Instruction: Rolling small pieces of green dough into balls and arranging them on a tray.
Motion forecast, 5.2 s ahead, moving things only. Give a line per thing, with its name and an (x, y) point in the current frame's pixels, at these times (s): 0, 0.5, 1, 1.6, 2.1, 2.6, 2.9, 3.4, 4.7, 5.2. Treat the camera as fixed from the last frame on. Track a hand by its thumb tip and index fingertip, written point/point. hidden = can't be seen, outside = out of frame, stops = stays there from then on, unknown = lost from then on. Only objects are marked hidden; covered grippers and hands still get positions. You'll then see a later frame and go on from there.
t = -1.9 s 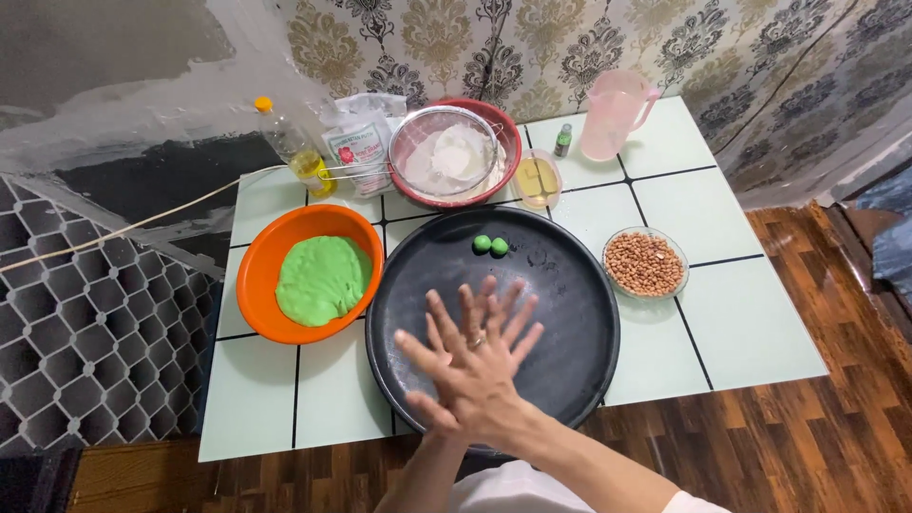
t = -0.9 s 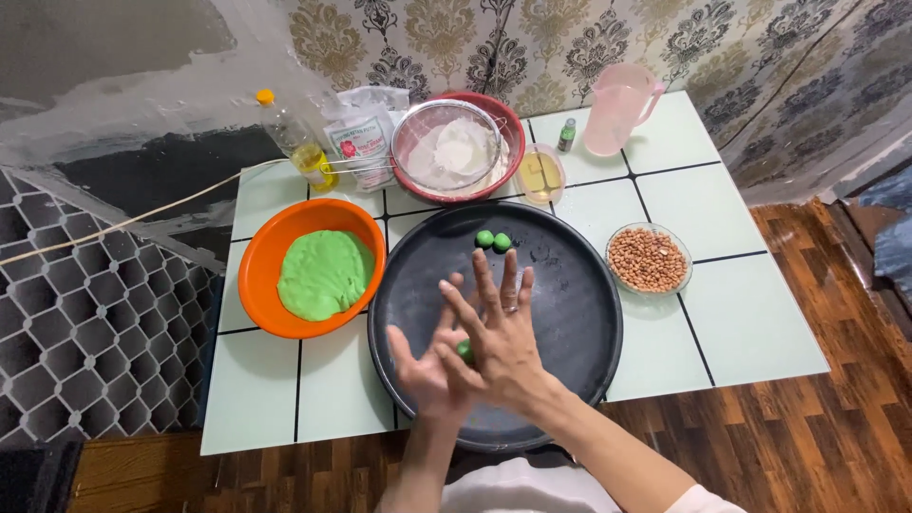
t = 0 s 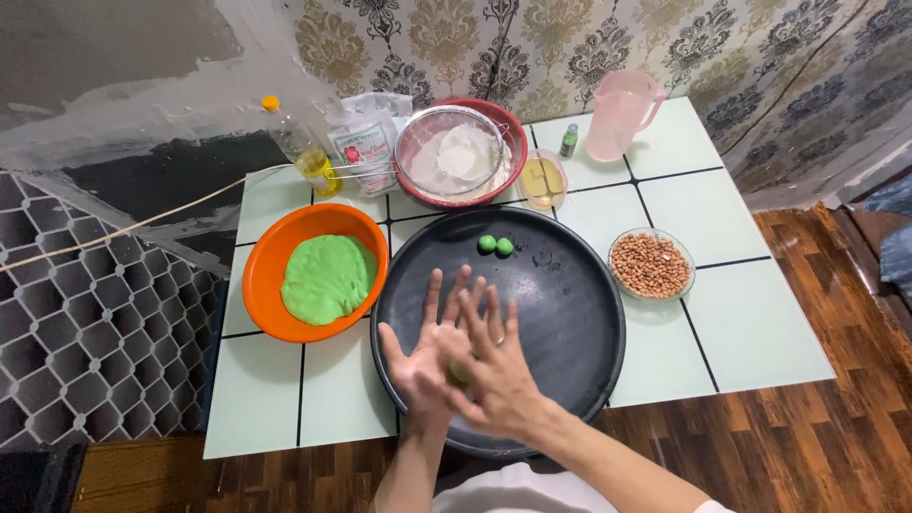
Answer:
small green dough ball: (459, 372) hidden hidden (458, 360) (449, 353) (468, 349) (482, 346) (488, 374) (462, 361) (444, 361)
left hand: (385, 321)/(444, 273) (408, 320)/(458, 270) (401, 328)/(463, 282) (403, 318)/(454, 279) (406, 313)/(446, 292) (400, 312)/(450, 283) (383, 320)/(437, 282) (407, 317)/(456, 290) (407, 318)/(463, 277) (399, 314)/(448, 272)
right hand: (438, 384)/(431, 329) (422, 413)/(405, 361) (422, 374)/(417, 308) (532, 291)/(530, 246) (498, 348)/(486, 325) (472, 373)/(472, 330) (486, 357)/(485, 318) (483, 390)/(456, 349) (431, 358)/(427, 296) (422, 396)/(408, 335)

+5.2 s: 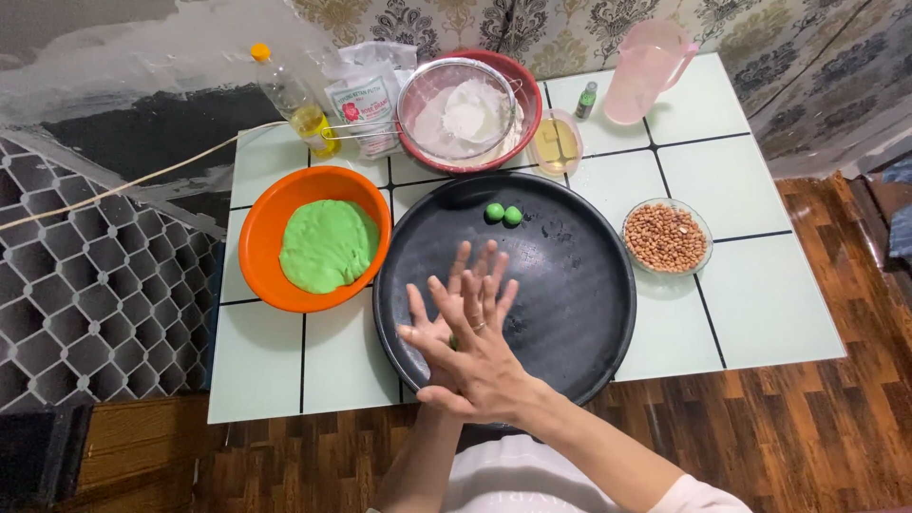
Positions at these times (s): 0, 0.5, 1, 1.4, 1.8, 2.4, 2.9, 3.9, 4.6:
small green dough ball: (455, 341) (459, 333) (467, 329) (488, 325) (464, 335) (473, 336) (482, 336) hidden (462, 347)
left hand: (406, 290)/(459, 246) (422, 282)/(462, 259) (404, 289)/(450, 260) (413, 293)/(456, 258) (423, 288)/(474, 268) (440, 293)/(488, 255) (405, 291)/(477, 254) (410, 297)/(482, 254) (411, 295)/(471, 247)
right hand: (431, 379)/(417, 315) (503, 342)/(489, 322) (488, 349)/(484, 314) (485, 345)/(494, 297) (486, 323)/(473, 280) (454, 325)/(449, 256) (448, 342)/(442, 273) (421, 368)/(411, 295) (423, 384)/(413, 320)

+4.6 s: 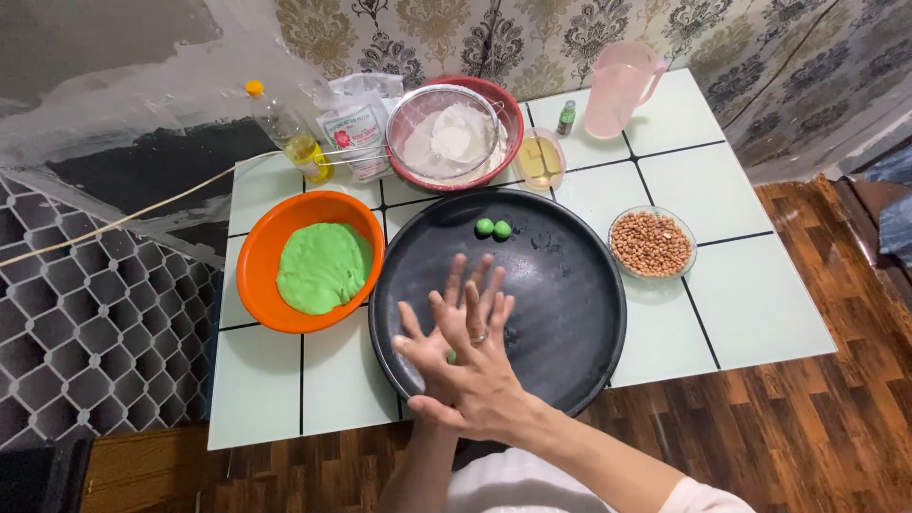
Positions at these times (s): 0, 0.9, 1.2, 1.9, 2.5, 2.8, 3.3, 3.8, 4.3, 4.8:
small green dough ball: (452, 356) (461, 341) (460, 336) (468, 334) (462, 336) (462, 336) (466, 333) (464, 337) (466, 338) (502, 332)
left hand: (401, 308)/(457, 260) (403, 302)/(456, 265) (411, 298)/(454, 275) (421, 298)/(465, 280) (420, 310)/(460, 288) (423, 312)/(460, 288) (430, 309)/(467, 287) (430, 309)/(467, 290) (420, 303)/(462, 285) (413, 320)/(465, 266)
right hand: (414, 394)/(402, 332) (529, 289)/(523, 265) (504, 329)/(494, 311) (485, 357)/(474, 325) (492, 333)/(476, 315) (484, 329)/(466, 315) (482, 329)/(475, 320) (475, 336)/(470, 334) (478, 315)/(466, 304) (542, 276)/(493, 261)

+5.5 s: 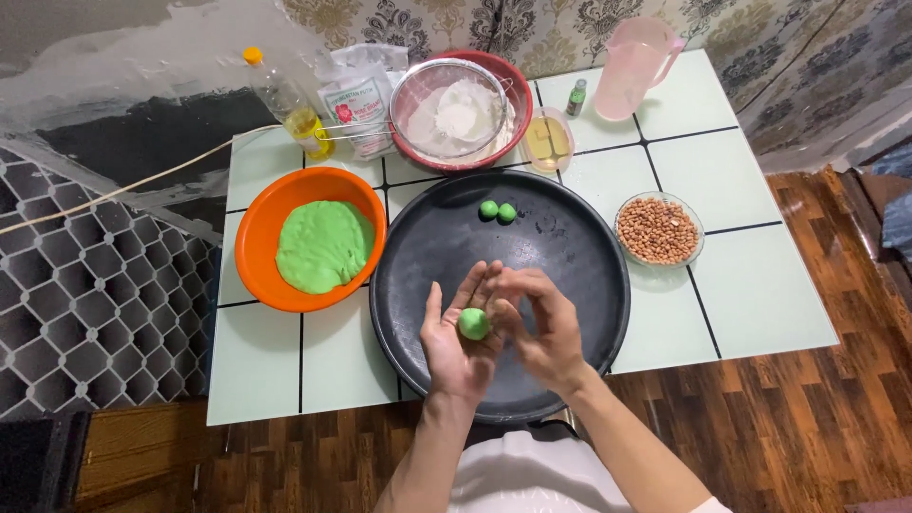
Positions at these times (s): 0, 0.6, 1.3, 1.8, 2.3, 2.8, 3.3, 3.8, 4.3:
small green dough ball: (473, 323) (468, 328) (466, 330) (472, 329) (469, 339) (468, 335) (467, 331) (451, 327) hidden
left hand: (434, 282)/(482, 267) (444, 285)/(491, 274) (442, 287)/(488, 276) (440, 286)/(482, 268) (426, 307)/(475, 257) (405, 303)/(460, 259) (387, 298)/(452, 251) (371, 285)/(432, 231) (396, 273)/(460, 222)
right hand: (493, 310)/(497, 281) (483, 332)/(470, 324) (478, 335)/(467, 331) (515, 288)/(506, 275) (456, 349)/(455, 280) (437, 339)/(431, 262) (427, 342)/(427, 266) (407, 363)/(400, 294) (406, 366)/(394, 298)

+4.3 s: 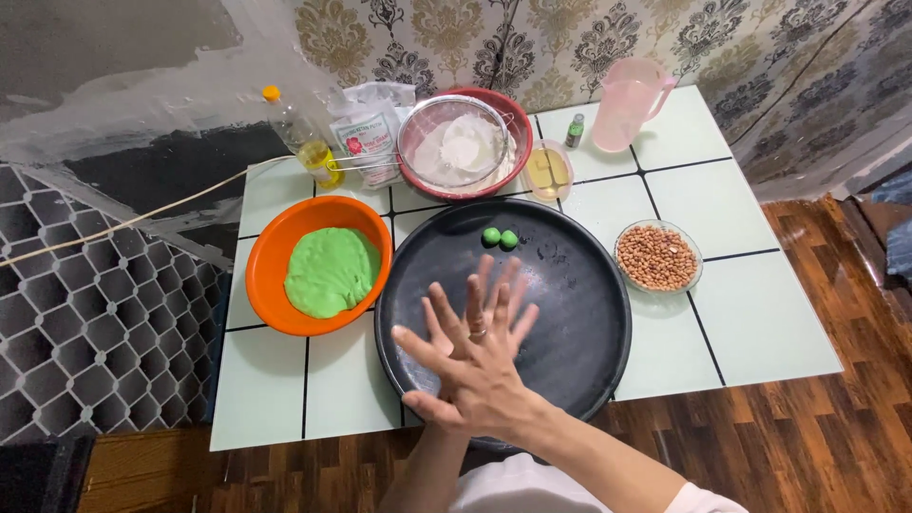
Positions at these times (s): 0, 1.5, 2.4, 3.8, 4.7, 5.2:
left hand: (404, 299)/(466, 251) (578, 406)/(567, 294) (429, 295)/(490, 270) (411, 295)/(476, 253) (418, 289)/(471, 254) (403, 285)/(471, 249)
right hand: (413, 389)/(403, 323) (554, 320)/(513, 290) (544, 310)/(533, 267) (457, 349)/(451, 294) (432, 343)/(430, 291) (429, 332)/(429, 284)

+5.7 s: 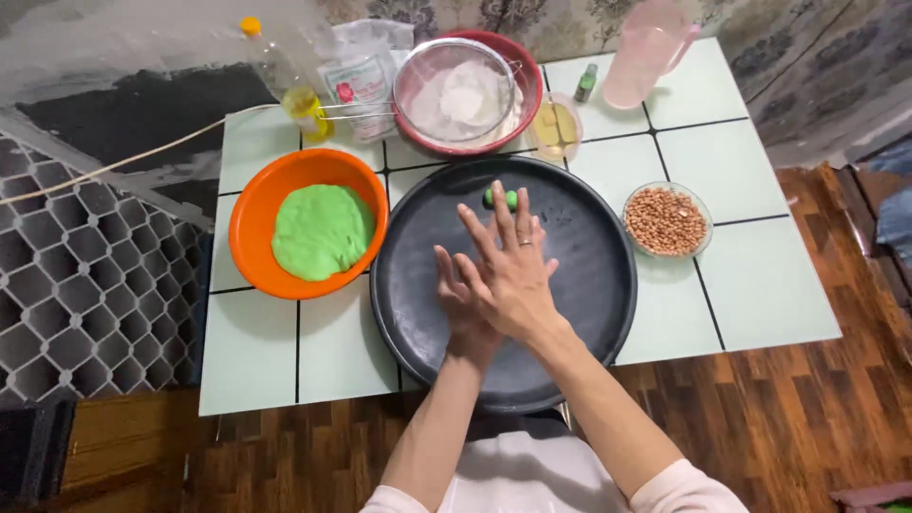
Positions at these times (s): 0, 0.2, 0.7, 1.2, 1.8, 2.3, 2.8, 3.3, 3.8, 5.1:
small green dough ball: hidden hidden (464, 271) (483, 263) (484, 251) (488, 280) hidden hidden hidden (483, 289)
left hand: (425, 240)/(491, 203) (414, 235)/(482, 197) (390, 234)/(447, 188) (403, 220)/(452, 189) (469, 241)/(488, 238) (469, 246)/(488, 250) (444, 251)/(495, 210) (410, 249)/(470, 207) (435, 263)/(490, 210) (434, 270)/(461, 218)
right hand: (450, 266)/(454, 216) (440, 269)/(442, 220) (490, 260)/(484, 225) (476, 275)/(489, 231) (498, 268)/(499, 220) (512, 253)/(511, 219) (449, 278)/(451, 220) (449, 295)/(450, 232) (456, 277)/(457, 215) (483, 300)/(494, 267)

